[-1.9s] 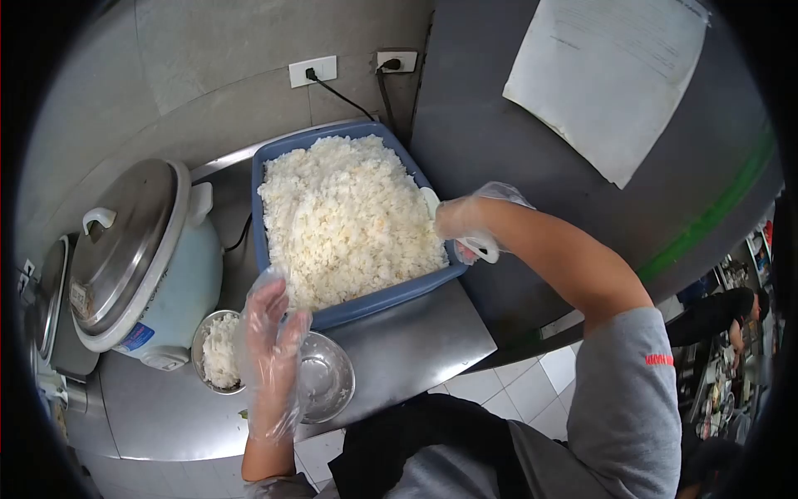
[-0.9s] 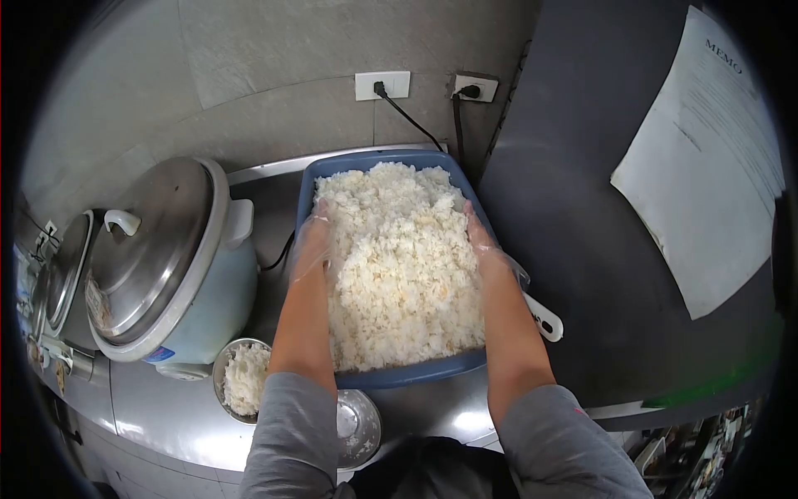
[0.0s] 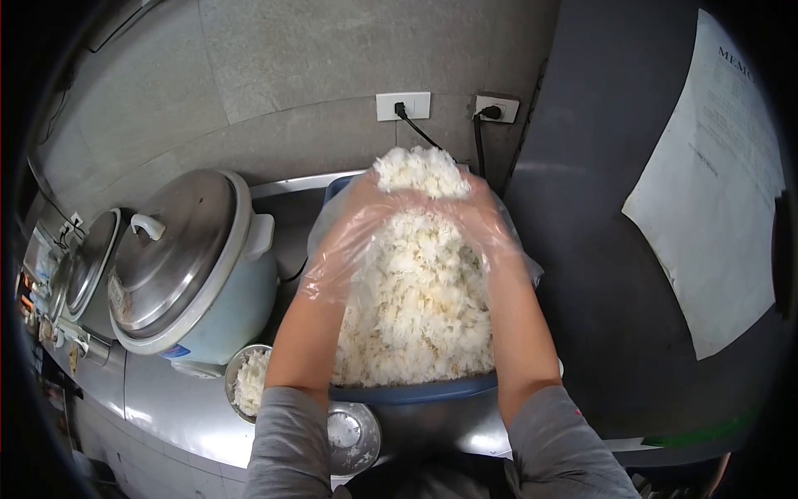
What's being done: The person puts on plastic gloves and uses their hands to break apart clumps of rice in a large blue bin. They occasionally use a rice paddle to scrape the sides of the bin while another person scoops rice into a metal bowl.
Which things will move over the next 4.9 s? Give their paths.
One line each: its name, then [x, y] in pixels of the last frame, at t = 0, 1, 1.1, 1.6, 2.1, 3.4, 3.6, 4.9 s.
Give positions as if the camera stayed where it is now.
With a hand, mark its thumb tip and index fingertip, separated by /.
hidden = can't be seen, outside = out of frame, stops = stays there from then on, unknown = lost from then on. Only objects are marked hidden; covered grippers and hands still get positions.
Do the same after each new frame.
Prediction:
cooked white rice: [415, 259] [417, 289] [409, 288] [416, 284] [417, 297] [414, 288] [405, 295] [427, 314]
left hand: [427, 190]/[416, 173] [387, 233]/[377, 233] [380, 245]/[372, 243] [405, 270]/[399, 236] [442, 246]/[421, 180] [377, 213]/[369, 200] [380, 242]/[360, 227] [418, 246]/[400, 219]
right hand: [428, 198]/[431, 169] [400, 330]/[384, 293] [404, 293]/[387, 262] [422, 177]/[449, 173] [414, 184]/[435, 195] [369, 310]/[375, 283] [421, 347]/[410, 325] [462, 230]/[462, 223]

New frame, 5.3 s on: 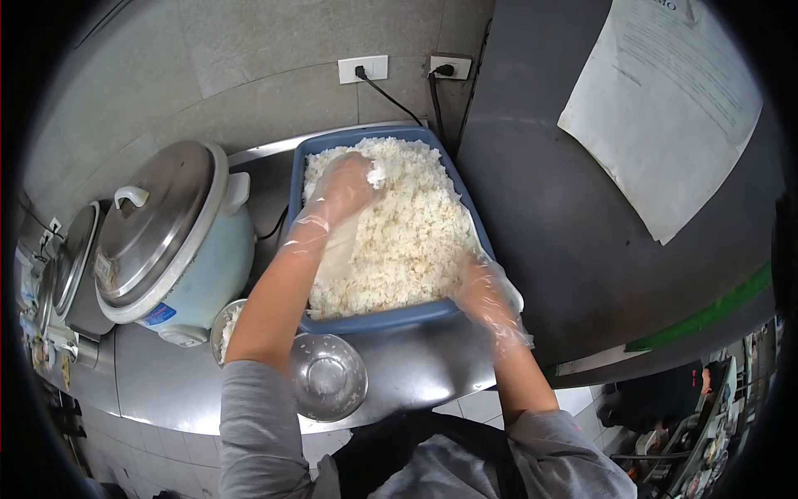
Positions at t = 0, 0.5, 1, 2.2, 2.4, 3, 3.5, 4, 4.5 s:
cooked white rice: [390, 228] [379, 226] [380, 213] [381, 227] [385, 227] [388, 225] [386, 224] [377, 223] [385, 225]
left hand: [382, 196]/[366, 163] [360, 213]/[339, 169] [362, 121]/[354, 124] [365, 256]/[359, 213] [375, 219]/[369, 189] [375, 180]/[359, 169] [355, 183]/[342, 176] [363, 294]/[378, 249] [385, 212]/[355, 203]
right hand: [447, 291]/[469, 251] [398, 221]/[415, 175] [383, 112]/[405, 113] [416, 258]/[402, 236] [404, 214]/[406, 190] [402, 161]/[424, 144] [363, 275]/[354, 235] [430, 218]/[422, 203] [404, 167]/[414, 150]

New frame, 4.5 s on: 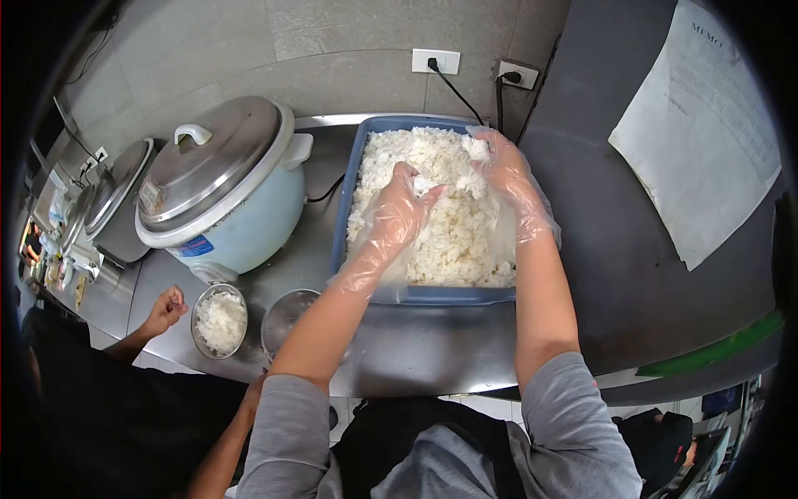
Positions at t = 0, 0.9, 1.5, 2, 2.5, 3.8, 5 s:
left hand: [439, 192]/[413, 178] [469, 276]/[470, 261] [430, 409]/[444, 385] [357, 488]/[353, 489] [374, 483]/[370, 481] [364, 477]/[359, 477] [366, 472]/[362, 469]
right hand: [463, 156]/[475, 142] [461, 149]/[449, 134] [492, 288]/[480, 275] [480, 360]/[484, 352] [481, 364]/[484, 357] [478, 367]/[482, 363] [478, 370]/[483, 366]

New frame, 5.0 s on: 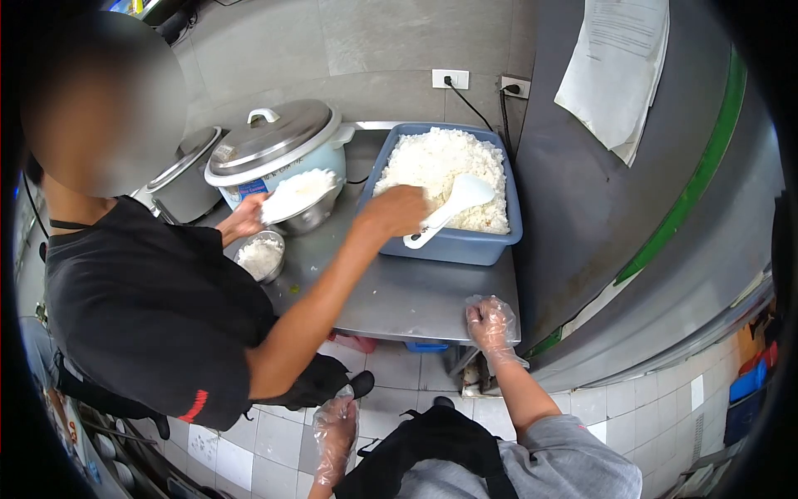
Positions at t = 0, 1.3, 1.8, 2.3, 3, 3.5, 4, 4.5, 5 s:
white plastic rice paddle: [450, 208] [510, 171] [508, 171] [508, 171] [508, 171] [508, 171] [508, 171] hidden hidden
left hand: [353, 404]/[350, 400] [404, 182]/[402, 179] [418, 165]/[412, 179] [424, 137]/[423, 152] [441, 106]/[437, 113] [433, 136]/[425, 114] [432, 144]/[429, 151] [434, 112]/[433, 112] [440, 106]/[437, 101]
right hand: [472, 310]/[477, 309] [501, 136]/[509, 145] [443, 192]/[442, 197] [442, 158]/[439, 167] [451, 95]/[467, 122] [445, 146]/[456, 120] [435, 180]/[451, 151] [464, 121]/[470, 114] [453, 110]/[463, 108]

